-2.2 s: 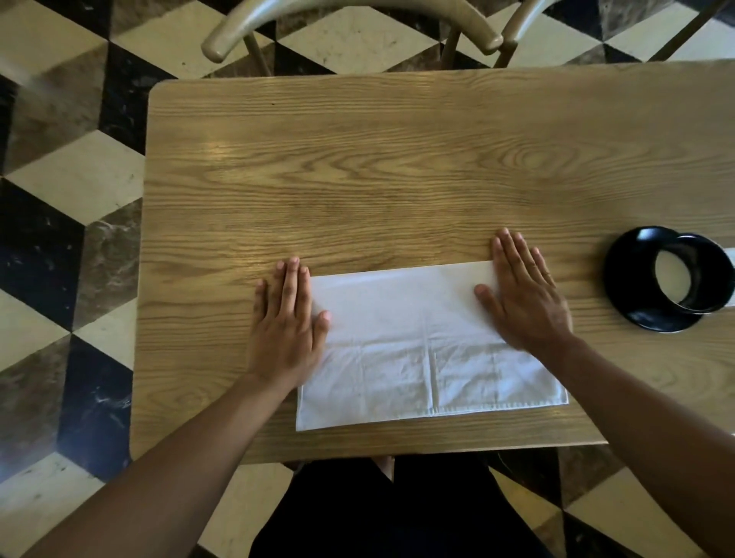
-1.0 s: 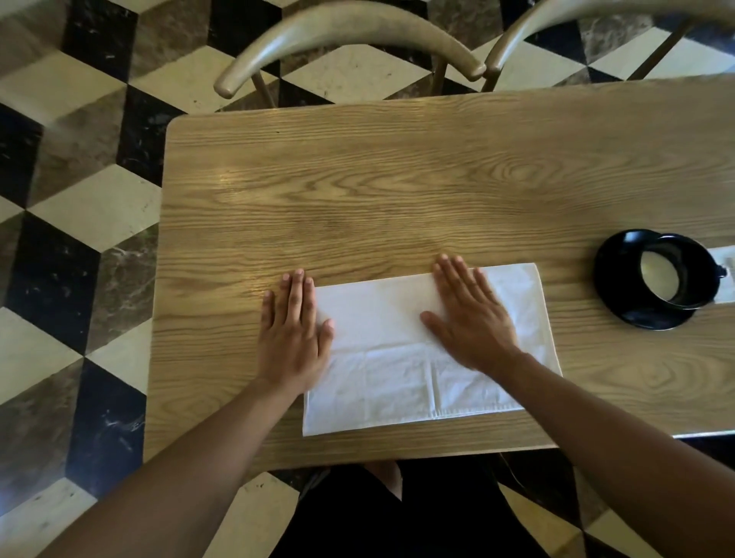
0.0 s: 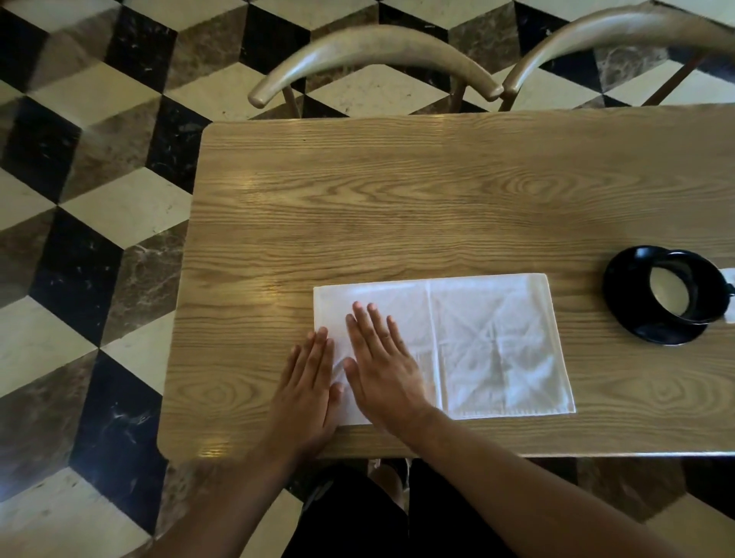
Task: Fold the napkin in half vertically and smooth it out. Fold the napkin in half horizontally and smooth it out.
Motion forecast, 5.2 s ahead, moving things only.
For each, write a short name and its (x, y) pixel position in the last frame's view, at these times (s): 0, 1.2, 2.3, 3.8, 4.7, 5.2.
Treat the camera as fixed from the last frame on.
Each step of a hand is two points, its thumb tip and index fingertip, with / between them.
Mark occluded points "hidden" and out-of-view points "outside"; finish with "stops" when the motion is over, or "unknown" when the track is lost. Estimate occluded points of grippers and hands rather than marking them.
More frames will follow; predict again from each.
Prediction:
white cloth napkin: (441, 347) (441, 347) (441, 347) (457, 354) (470, 339) (471, 321)
left hand: (335, 382)/(326, 340) (340, 385)/(325, 340) (338, 385)/(325, 340) (539, 278)/(541, 259) (544, 265)/(549, 266) (493, 209)/(492, 210)
right hand: (349, 357)/(355, 317) (498, 350)/(511, 316) (485, 365)/(497, 322) (565, 395)/(564, 391) (557, 359)/(564, 373) (580, 318)/(583, 332)

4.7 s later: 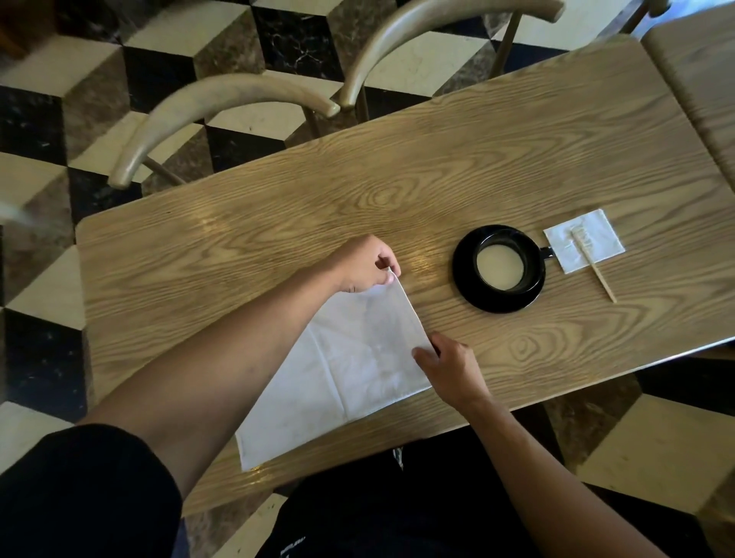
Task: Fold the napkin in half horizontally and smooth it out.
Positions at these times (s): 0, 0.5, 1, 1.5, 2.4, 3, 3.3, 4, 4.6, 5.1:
white cloth napkin: (333, 366) (317, 357) (229, 256) (108, 170) (283, 410) (283, 382) (292, 354) (299, 340) (294, 342) (294, 342)
left hand: (387, 279)/(393, 278) (309, 258)/(310, 258) (87, 131)/(92, 129) (20, 216)/(21, 204) (239, 514)/(247, 505) (224, 399)/(227, 393) (229, 343)/(233, 334) (238, 314)/(241, 307) (236, 318)/(226, 304) (262, 347)/(247, 309)
right hand: (422, 353)/(429, 364) (414, 322)/(418, 335) (284, 122)/(288, 138) (240, 121)/(225, 106) (374, 459)/(371, 450) (359, 368)/(361, 369) (350, 319)/(347, 318) (341, 285)/(348, 284) (318, 295)/(324, 283) (251, 343)/(260, 306)

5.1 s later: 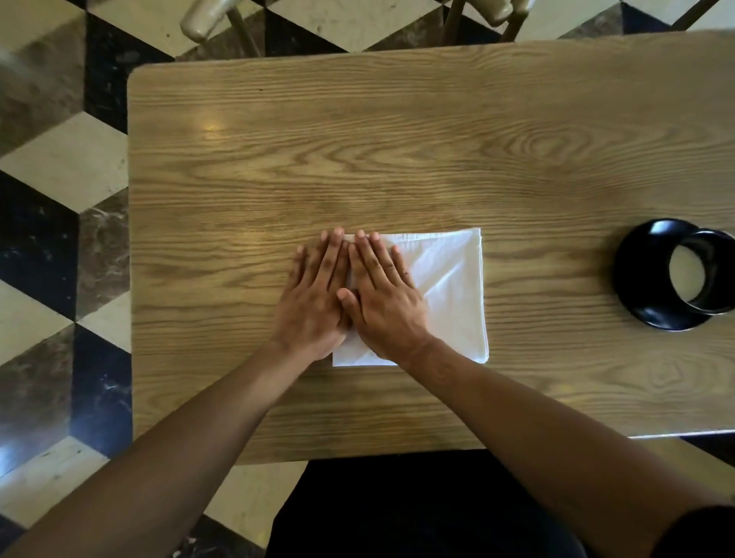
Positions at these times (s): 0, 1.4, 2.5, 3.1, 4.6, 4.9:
left hand: (352, 294)/(343, 243) (354, 289)/(341, 240) (352, 319)/(344, 274) (353, 348)/(345, 296) (356, 345)/(342, 295) (363, 348)/(344, 295)
right hand: (345, 287)/(360, 243) (337, 279)/(356, 231) (403, 284)/(426, 236) (335, 340)/(356, 290) (421, 320)/(437, 271) (426, 334)/(434, 293)

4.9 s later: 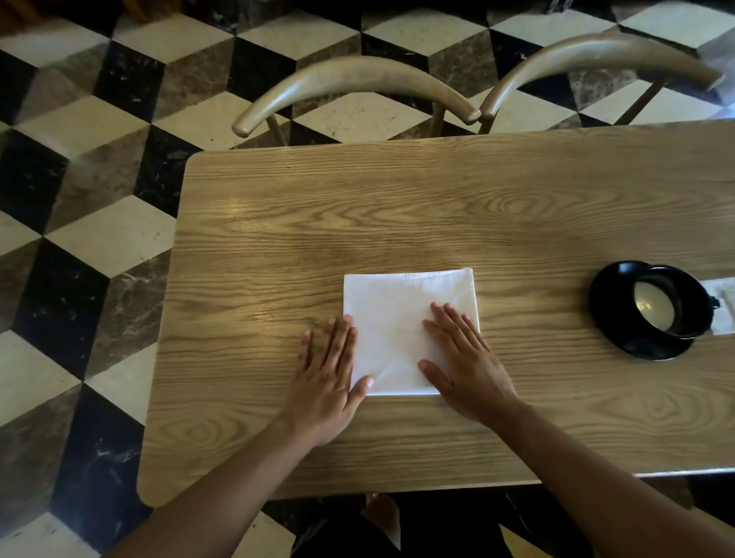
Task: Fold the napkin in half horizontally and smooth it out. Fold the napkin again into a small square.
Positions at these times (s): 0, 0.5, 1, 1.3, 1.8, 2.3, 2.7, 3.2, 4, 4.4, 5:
white cloth napkin: (411, 333) (411, 333) (414, 329) (414, 324) (418, 301) (418, 284) (415, 282) (416, 282) (422, 285) stops
left hand: (366, 376)/(349, 328) (349, 397)/(350, 379) (348, 375)/(348, 372) (358, 390)/(355, 366) (353, 330)/(346, 334) (346, 279)/(344, 290) (344, 286)/(341, 290) (346, 290)/(337, 292) (467, 330)/(445, 266) (468, 319)/(449, 266) (404, 323)/(373, 272)
right hand: (424, 363)/(430, 326) (466, 394)/(458, 365) (472, 374)/(465, 366) (473, 361)/(466, 352) (485, 321)/(480, 315) (473, 263)/(473, 270) (462, 258)/(474, 265) (462, 258)/(481, 273) (465, 304)/(466, 262) stops

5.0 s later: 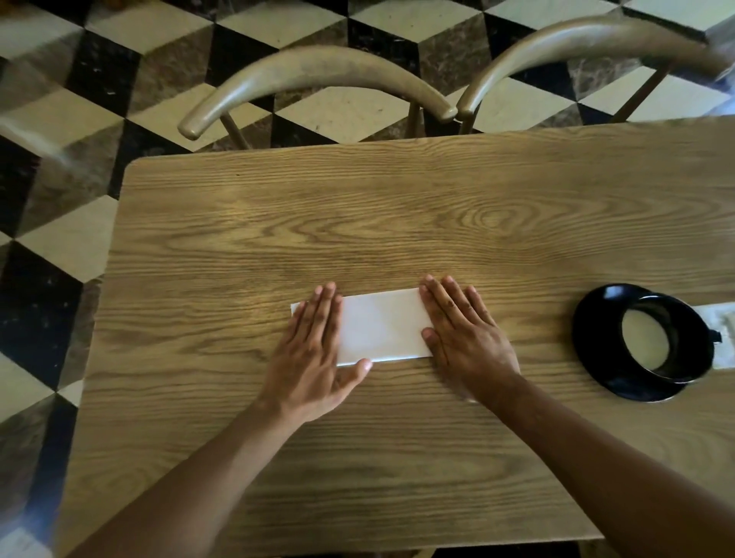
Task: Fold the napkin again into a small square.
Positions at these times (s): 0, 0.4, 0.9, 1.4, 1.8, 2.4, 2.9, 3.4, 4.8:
white cloth napkin: (376, 328) (376, 328) (376, 328) (376, 328) (376, 328) (370, 325) (399, 317) (383, 249) (381, 396)
left hand: (362, 356)/(329, 297) (375, 360)/(336, 293) (436, 368)/(406, 292) (345, 358)/(312, 302) (343, 354)/(312, 304) (378, 356)/(380, 340) (393, 317)/(402, 249) (336, 275)/(348, 257) (362, 410)/(359, 409)
right hand: (430, 327)/(431, 285) (431, 328)/(432, 285) (432, 327)/(432, 285) (431, 326)/(431, 285) (428, 329)/(433, 283) (433, 343)/(444, 341) (416, 328)/(417, 322) (415, 295)/(404, 257) (394, 392)/(425, 411)

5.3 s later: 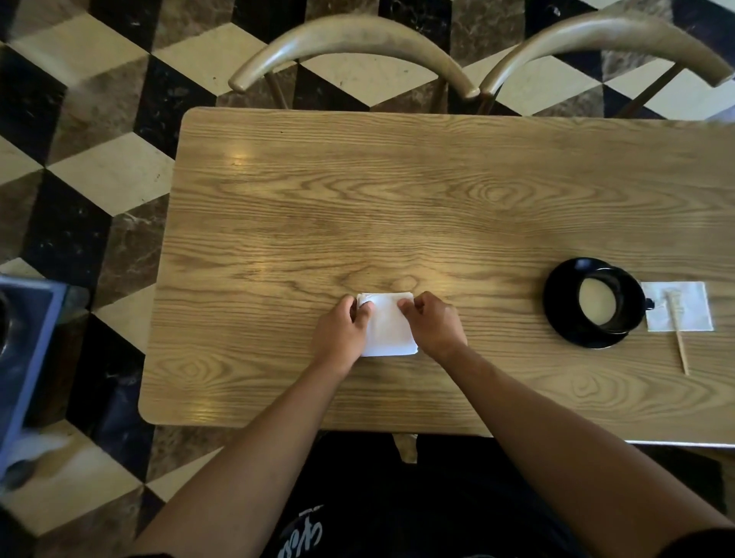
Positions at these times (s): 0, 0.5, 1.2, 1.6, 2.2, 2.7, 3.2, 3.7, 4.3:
white cloth napkin: (387, 324) (378, 325) (378, 325) (378, 325) (378, 325) (378, 325) (386, 323) (399, 338) (464, 309)
left hand: (368, 302)/(357, 316) (379, 325)/(358, 295) (378, 331)/(369, 290) (333, 323)/(321, 285) (336, 324)/(322, 286) (336, 324)/(322, 287) (357, 316)/(352, 316) (388, 327)/(382, 329) (468, 303)/(462, 295)
right hand: (404, 298)/(413, 316) (400, 314)/(406, 286) (386, 327)/(399, 287) (362, 324)/(373, 282) (355, 322)/(366, 279) (353, 322)/(366, 280) (424, 323)/(431, 313) (437, 339)/(434, 350) (515, 319)/(504, 310)

